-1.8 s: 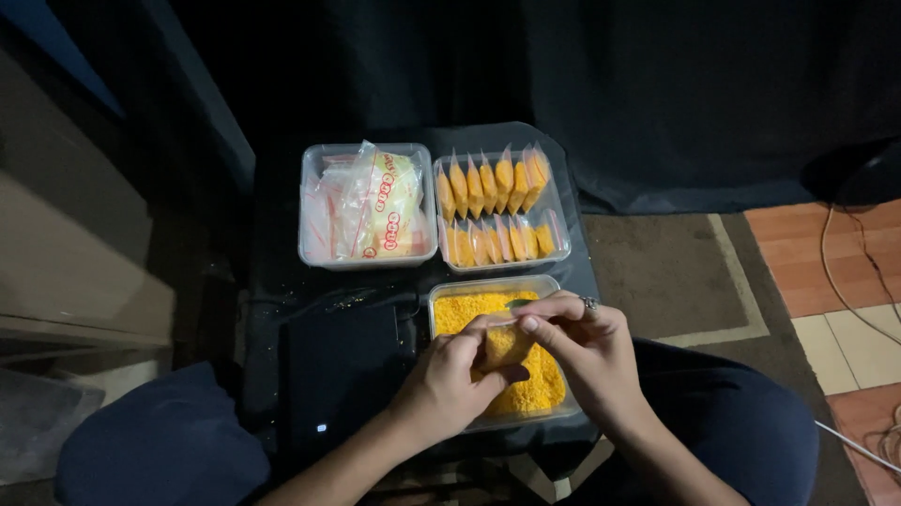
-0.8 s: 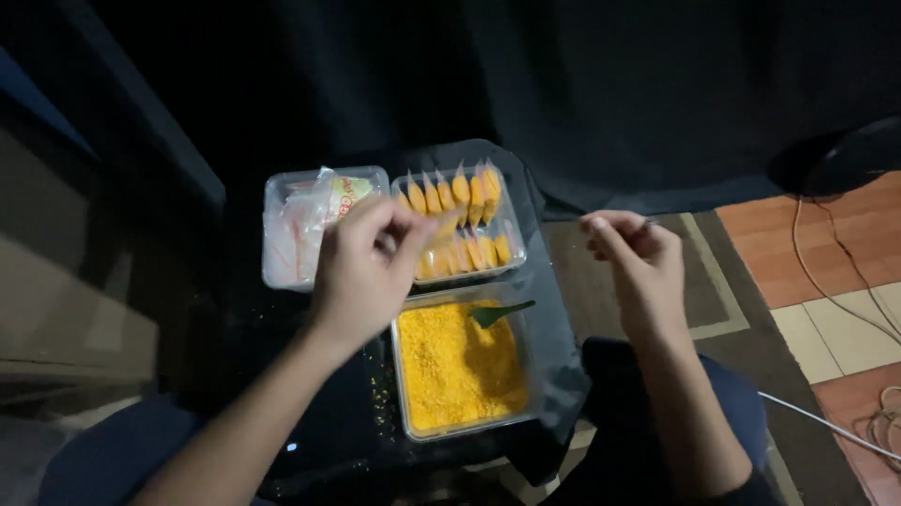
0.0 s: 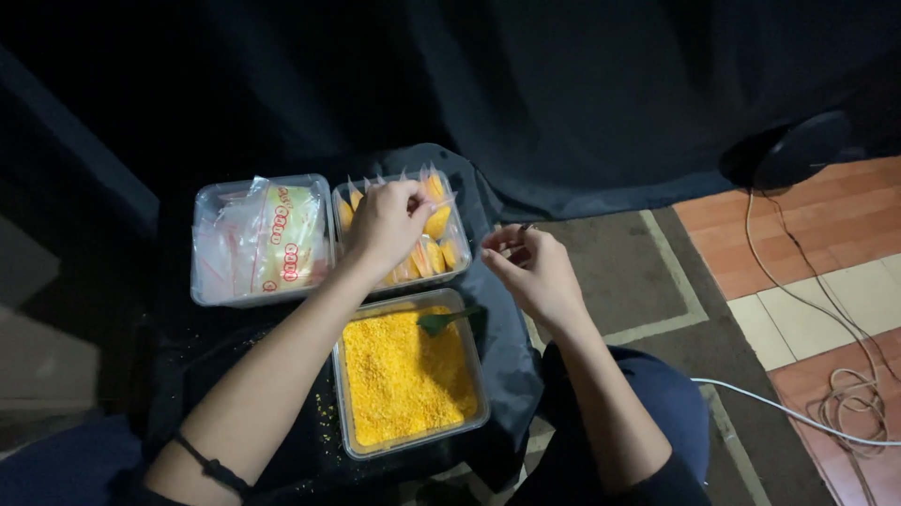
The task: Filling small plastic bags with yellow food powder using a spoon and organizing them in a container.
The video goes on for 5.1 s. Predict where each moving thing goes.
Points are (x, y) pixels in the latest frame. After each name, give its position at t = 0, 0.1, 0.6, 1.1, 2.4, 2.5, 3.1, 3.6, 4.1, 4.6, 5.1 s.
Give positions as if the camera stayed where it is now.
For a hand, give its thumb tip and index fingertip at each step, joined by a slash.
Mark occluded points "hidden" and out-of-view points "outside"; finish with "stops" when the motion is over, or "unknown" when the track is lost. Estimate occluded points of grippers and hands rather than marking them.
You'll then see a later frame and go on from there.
small zip bag of yellow powder: (449, 254) (449, 254) (449, 254) (449, 254) (430, 291) (413, 321) (403, 349) (370, 360) (388, 367) (388, 371) (389, 355)
left hand: (433, 215)/(431, 217) (431, 218)/(429, 218) (433, 215)/(423, 211) (429, 216)/(424, 208) (424, 393)/(401, 385) (421, 402)/(384, 403) (381, 371)/(373, 357) (356, 365)/(364, 325) (382, 366)/(377, 360) (376, 366)/(377, 364) (414, 401)/(381, 312)
right hand: (484, 256)/(484, 248) (480, 257)/(481, 249) (471, 255)/(473, 247) (460, 258)/(465, 249) (467, 271)/(453, 272) (451, 292)/(433, 294) (444, 330)/(434, 322) (391, 359)/(395, 355) (393, 365)/(420, 366) (381, 373)/(390, 363) (403, 356)/(397, 347)

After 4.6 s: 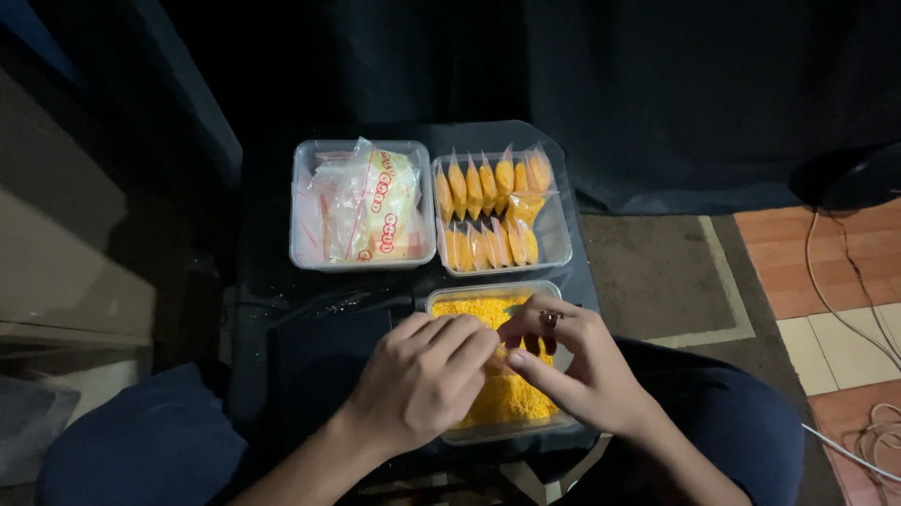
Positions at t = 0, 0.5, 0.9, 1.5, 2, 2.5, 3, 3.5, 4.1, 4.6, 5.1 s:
small zip bag of yellow powder: (500, 358) (500, 342) (491, 353) (447, 338) (433, 336) (432, 334) (451, 347) (464, 350) (436, 341) (455, 350) (454, 342)
green plastic spoon: (517, 309) (517, 309) (517, 309) (528, 315) (493, 318) (491, 322) (553, 297) (550, 320) (493, 337) (548, 304) (546, 293)
left hand: (488, 352)/(487, 350) (517, 392)/(499, 296) (515, 375)/(498, 320) (455, 325)/(480, 308) (448, 345)/(462, 323) (449, 358)/(454, 309) (476, 368)/(471, 324) (491, 377)/(484, 328) (452, 362)/(459, 318) (479, 374)/(473, 332) (479, 363)/(471, 322)
right hand: (495, 360)/(497, 350) (514, 345)/(507, 334) (531, 324)/(524, 328) (547, 317)/(544, 310) (514, 315)/(500, 308) (508, 312)/(492, 315) (583, 278)/(563, 286) (602, 316)/(580, 317) (508, 325)/(492, 326) (584, 284)/(562, 292) (583, 288)/(564, 285)

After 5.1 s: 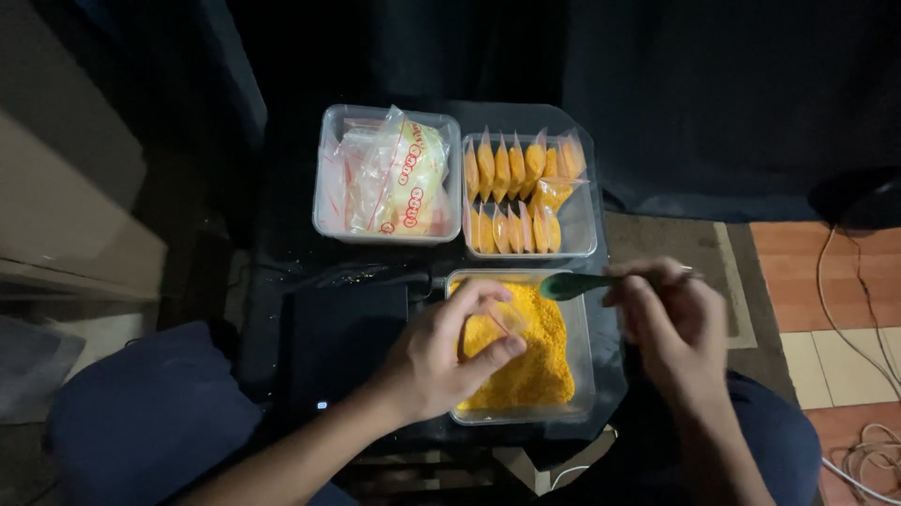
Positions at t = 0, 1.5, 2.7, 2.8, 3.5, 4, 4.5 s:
small zip bag of yellow powder: (493, 323) (485, 317) (475, 307) (475, 305) (487, 323) (488, 342) (483, 322)
green plastic spoon: (583, 282) (549, 311) (513, 314) (512, 314) (555, 314) (552, 316) (523, 310)
left hand: (520, 346)/(508, 305) (513, 336)/(498, 301) (502, 324)/(487, 284) (502, 325)/(487, 284) (511, 340)/(495, 298) (521, 357)/(506, 309) (510, 336)/(496, 292)
right hand: (625, 280)/(604, 276) (578, 293)/(557, 296) (527, 323)/(518, 313) (521, 325)/(511, 315) (584, 307)/(568, 308) (598, 332)/(585, 322) (553, 314)/(539, 301)

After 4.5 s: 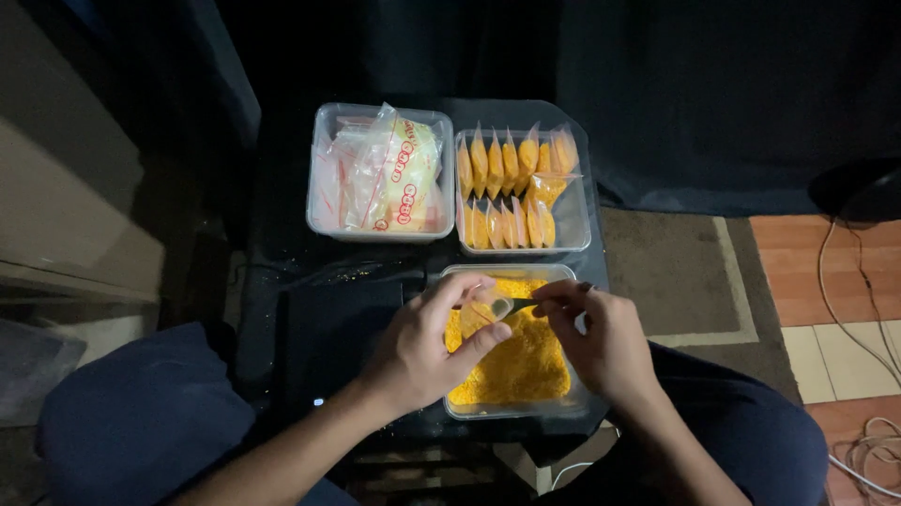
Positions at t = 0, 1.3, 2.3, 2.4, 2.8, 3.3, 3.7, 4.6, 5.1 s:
small zip bag of yellow powder: (479, 315) (482, 335) (485, 327) (489, 326) (490, 339) (485, 323) stops
green plastic spoon: (520, 304) (556, 307) (545, 318) (565, 307) (542, 313) (521, 323) (515, 333) (572, 296) (520, 331)
left hand: (506, 327)/(492, 286) (514, 350)/(502, 301) (509, 342)/(499, 298) (513, 347)/(503, 301) (521, 357)/(510, 311) (510, 346)/(497, 295) (510, 346)/(496, 298) (516, 355)/(504, 304) (511, 347)/(497, 299)
right hand: (550, 307)/(536, 295) (605, 309)/(594, 311) (572, 314)/(562, 311) (594, 308)/(578, 306) (599, 320)/(577, 314) (540, 323)/(528, 317) (518, 341)/(512, 342) (623, 296)/(607, 294) (537, 329)/(529, 331)

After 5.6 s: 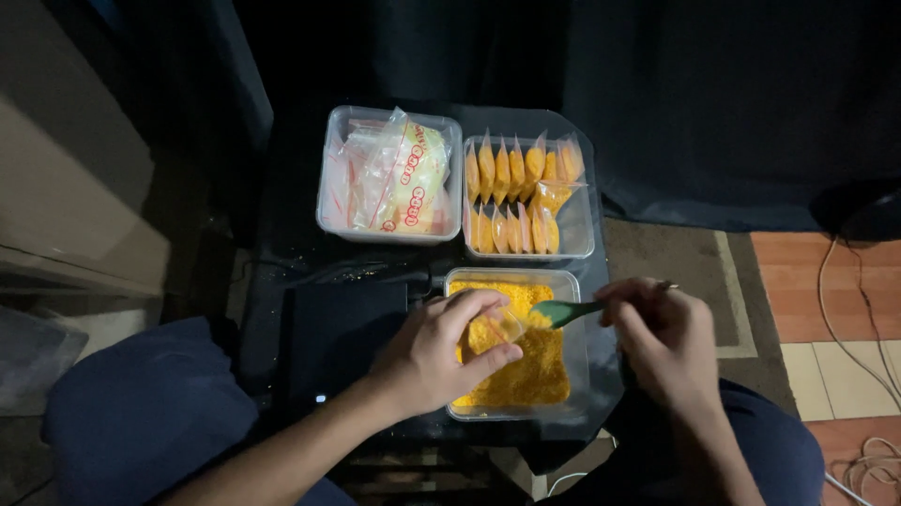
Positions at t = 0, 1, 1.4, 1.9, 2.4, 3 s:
green plastic spoon: (576, 309) (529, 332) (570, 307) (581, 303) (532, 327) (578, 305)
right hand: (612, 304)/(594, 303) (550, 331)/(561, 339) (598, 306)/(583, 301) (630, 299)/(612, 301) (556, 322)/(551, 326) (615, 300)/(600, 298)

